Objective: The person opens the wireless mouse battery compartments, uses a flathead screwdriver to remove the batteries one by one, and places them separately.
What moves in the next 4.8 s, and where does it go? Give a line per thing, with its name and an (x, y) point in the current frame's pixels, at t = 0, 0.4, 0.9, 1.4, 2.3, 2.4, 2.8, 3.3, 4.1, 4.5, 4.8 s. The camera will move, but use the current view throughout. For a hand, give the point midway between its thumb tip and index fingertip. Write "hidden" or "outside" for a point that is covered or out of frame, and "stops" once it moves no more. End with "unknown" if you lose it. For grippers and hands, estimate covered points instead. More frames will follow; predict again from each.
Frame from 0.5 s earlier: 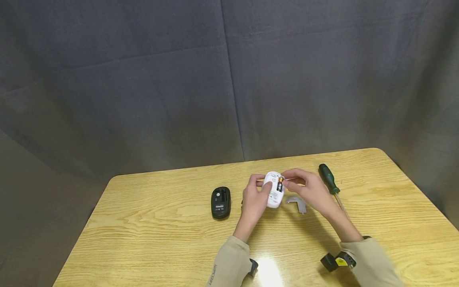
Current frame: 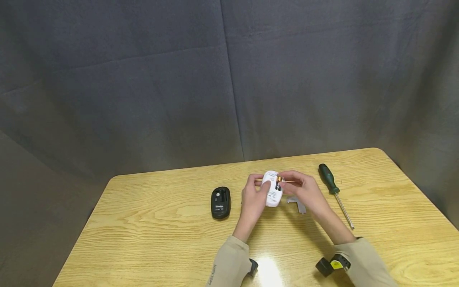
white wireless mouse: (272, 189) (272, 190) (270, 190) (271, 190) (272, 190) (272, 190) (272, 189) (272, 192) (275, 196) (273, 195) (275, 198)
black and gold battery: (278, 183) (277, 185) (277, 185) (278, 185) (283, 182) (284, 182) (287, 182) (289, 183) (291, 184) stops
right hand: (278, 177) (278, 177) (275, 177) (276, 176) (282, 171) (283, 170) (285, 170) (286, 171) stops

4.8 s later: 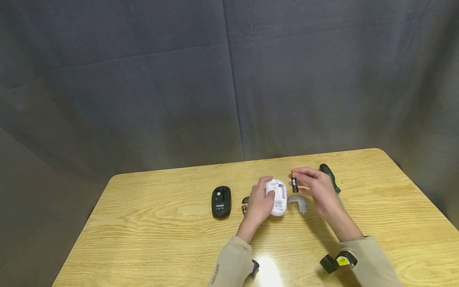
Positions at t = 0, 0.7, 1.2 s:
black and gold battery: (294, 183) (304, 190) (311, 203)
right hand: (291, 170) (296, 178) (302, 192)

